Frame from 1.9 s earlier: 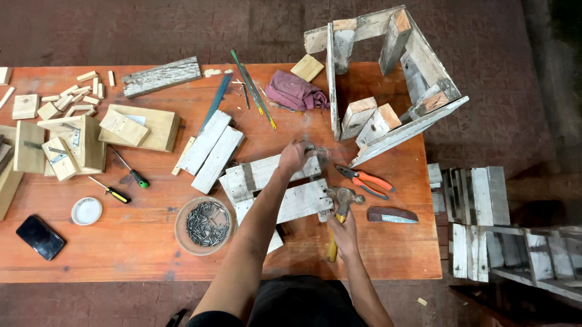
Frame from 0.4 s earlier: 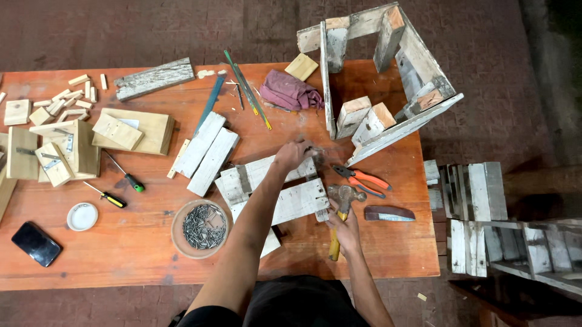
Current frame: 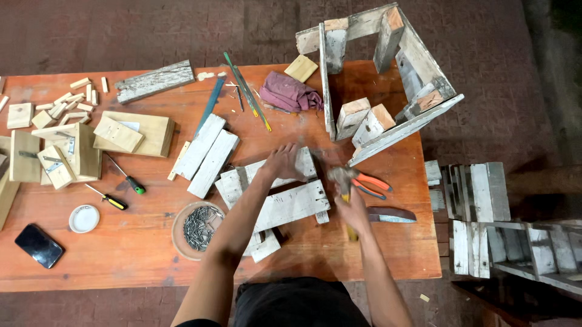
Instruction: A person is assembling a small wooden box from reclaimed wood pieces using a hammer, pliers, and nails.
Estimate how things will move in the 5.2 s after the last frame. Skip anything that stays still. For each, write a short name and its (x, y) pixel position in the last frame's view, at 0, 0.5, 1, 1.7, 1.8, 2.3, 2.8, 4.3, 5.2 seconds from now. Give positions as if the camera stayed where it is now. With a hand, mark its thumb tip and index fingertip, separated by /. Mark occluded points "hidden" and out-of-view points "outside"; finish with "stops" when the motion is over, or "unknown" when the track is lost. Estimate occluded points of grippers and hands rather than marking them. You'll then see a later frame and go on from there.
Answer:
hammer with yellow handle: (346, 195) (331, 170) (328, 169) (329, 169) (329, 168) (325, 171) (328, 171) (318, 156) (333, 184)
left hand: (306, 181)/(299, 148) (312, 180)/(302, 150) (312, 179)/(302, 150) (309, 179)/(299, 143) (304, 177)/(293, 143) (303, 180)/(292, 146) (304, 182)/(293, 150) (306, 184)/(293, 151) (293, 185)/(281, 152)
right hand: (333, 199)/(338, 182) (323, 169)/(326, 158) (320, 168)/(322, 160) (324, 170)/(326, 161) (321, 168)/(327, 162) (316, 166)/(325, 161) (318, 169)/(329, 164) (305, 154)/(319, 149) (322, 180)/(332, 176)

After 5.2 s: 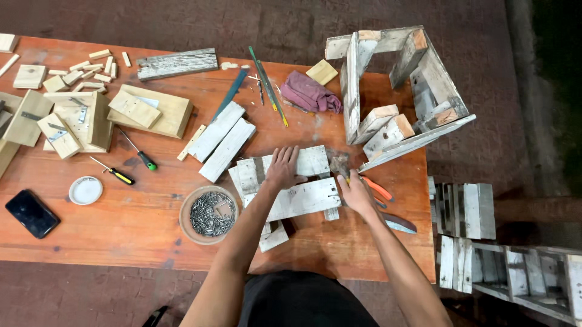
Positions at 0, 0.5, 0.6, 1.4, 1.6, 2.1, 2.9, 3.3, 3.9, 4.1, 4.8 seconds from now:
hammer with yellow handle: (349, 182) (348, 177) (354, 171) (346, 190) (362, 199) (363, 227) (364, 219) stops
left hand: (306, 180)/(297, 147) (307, 179)/(296, 147) (307, 179)/(297, 148) (309, 180)/(298, 149) (308, 179)/(298, 147) (318, 220)/(314, 179) (320, 213)/(314, 177) stops
right hand: (339, 177)/(347, 174) (337, 170)/(345, 165) (345, 165)/(354, 161) (339, 181)/(349, 173) (354, 195)/(364, 188) (353, 221)/(359, 220) (357, 220)/(365, 209) (321, 217)/(338, 207) (326, 214)/(336, 210) (326, 215)/(337, 211) (328, 217)/(341, 197)

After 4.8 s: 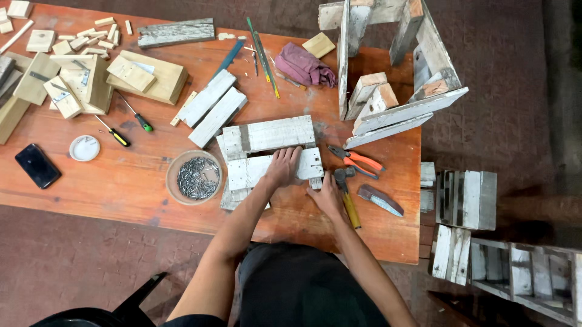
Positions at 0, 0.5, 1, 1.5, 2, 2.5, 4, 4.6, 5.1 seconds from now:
hammer with yellow handle: (347, 194) (346, 192) (348, 184) (334, 172) (336, 178) (330, 181) (348, 195) (337, 205) (330, 206)
left hand: (302, 185)/(299, 149) (305, 183)/(297, 149) (306, 184)/(296, 148) (304, 184)/(295, 150) (304, 184)/(294, 150) (300, 172)/(294, 149) (289, 173)/(282, 157) (239, 179)/(239, 176) (211, 179)/(211, 176)
right hand: (308, 189)/(324, 171) (338, 194)/(350, 188) (345, 177)/(345, 181) (328, 169)/(333, 163) (326, 177)/(333, 169) (323, 177)/(332, 170) (342, 198)/(351, 195) (332, 203)/(344, 199) (223, 191)/(227, 191)

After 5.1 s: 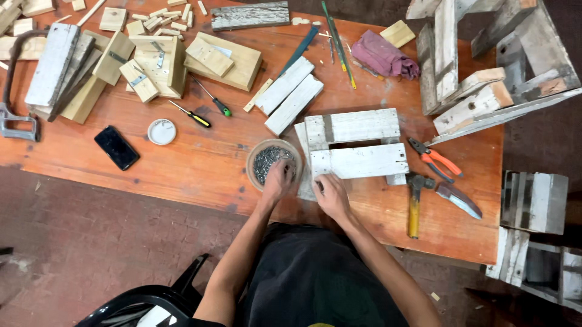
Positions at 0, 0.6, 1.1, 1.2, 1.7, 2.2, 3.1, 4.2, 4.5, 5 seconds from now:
hammer with yellow handle: (415, 203) (415, 203) (415, 203) (415, 203) (415, 203) (418, 197) (425, 199) (428, 169) (427, 167) (422, 167)
left hand: (293, 168)/(293, 165) (285, 163)/(286, 157) (283, 157)/(280, 154) (283, 158)/(281, 154) (284, 156)/(279, 149) (356, 154)/(353, 152) (399, 145)/(397, 143) (398, 151)/(397, 150) stops
right hand: (312, 182)/(314, 183) (300, 165)/(301, 167) (300, 166)/(301, 169) (301, 166)/(302, 170) (322, 167)/(321, 170) (411, 175)/(405, 179) (418, 187)/(424, 185) (424, 146)/(417, 156) (422, 141)/(417, 150) (415, 147)/(411, 152)

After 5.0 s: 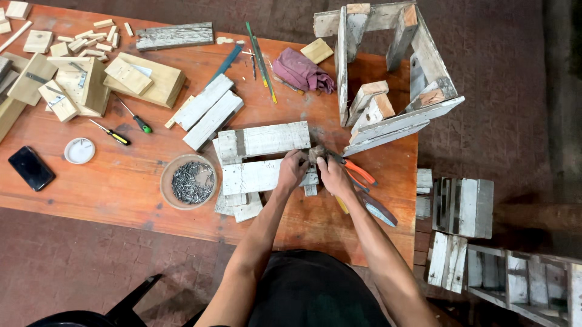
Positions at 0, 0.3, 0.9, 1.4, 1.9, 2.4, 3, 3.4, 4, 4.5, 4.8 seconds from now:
hammer with yellow handle: (330, 177) (329, 178) (329, 180) (333, 181) (327, 168) (318, 171) (322, 178) (328, 187) (340, 200) stops
left hand: (309, 163)/(306, 161) (308, 163)/(305, 162) (308, 162)/(306, 162) (300, 161)/(302, 155) (300, 186)/(286, 155) (300, 186)/(286, 155) (301, 190)/(287, 157) (302, 186)/(288, 154) (309, 184)/(308, 161) (309, 186)/(309, 162) (297, 191)/(292, 154)
right hand: (320, 157)/(323, 162) (318, 157)/(322, 163) (318, 160)/(322, 164) (326, 159)/(329, 167) (321, 156)/(326, 158) (313, 159)/(323, 163) (315, 162)/(324, 162) (332, 165)/(327, 181) (332, 191)/(343, 189) (330, 197)/(341, 193) (330, 197)/(342, 194)

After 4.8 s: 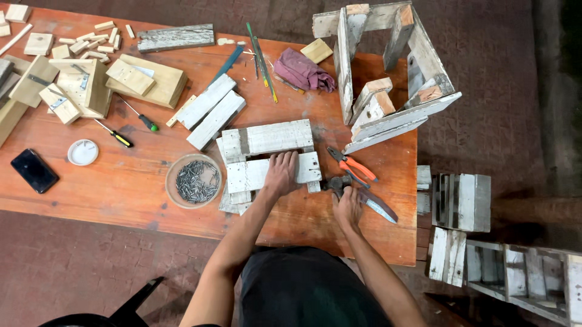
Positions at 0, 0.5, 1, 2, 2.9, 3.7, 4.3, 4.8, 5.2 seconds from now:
hammer with yellow handle: (344, 200) (318, 197) stops
white slatted wooden panel: (271, 157) (272, 152) (280, 127) (280, 143) (291, 153) (276, 158) (277, 160) (287, 163) (301, 165)
left hand: (301, 189)/(296, 153) (301, 185)/(295, 148) (294, 169)/(280, 124) (274, 184)/(270, 136) (237, 149)/(233, 149) (233, 153)/(229, 143) (247, 154)/(238, 149) (243, 154)/(241, 153) (253, 167)/(255, 164)
right hand: (334, 194)/(345, 191) (314, 158)/(314, 169) (308, 138)/(308, 127) (287, 157)/(305, 148) (344, 165)/(333, 165) (320, 160)/(308, 165) (313, 168)/(306, 175) (328, 169)/(329, 174) (342, 169)/(345, 169)

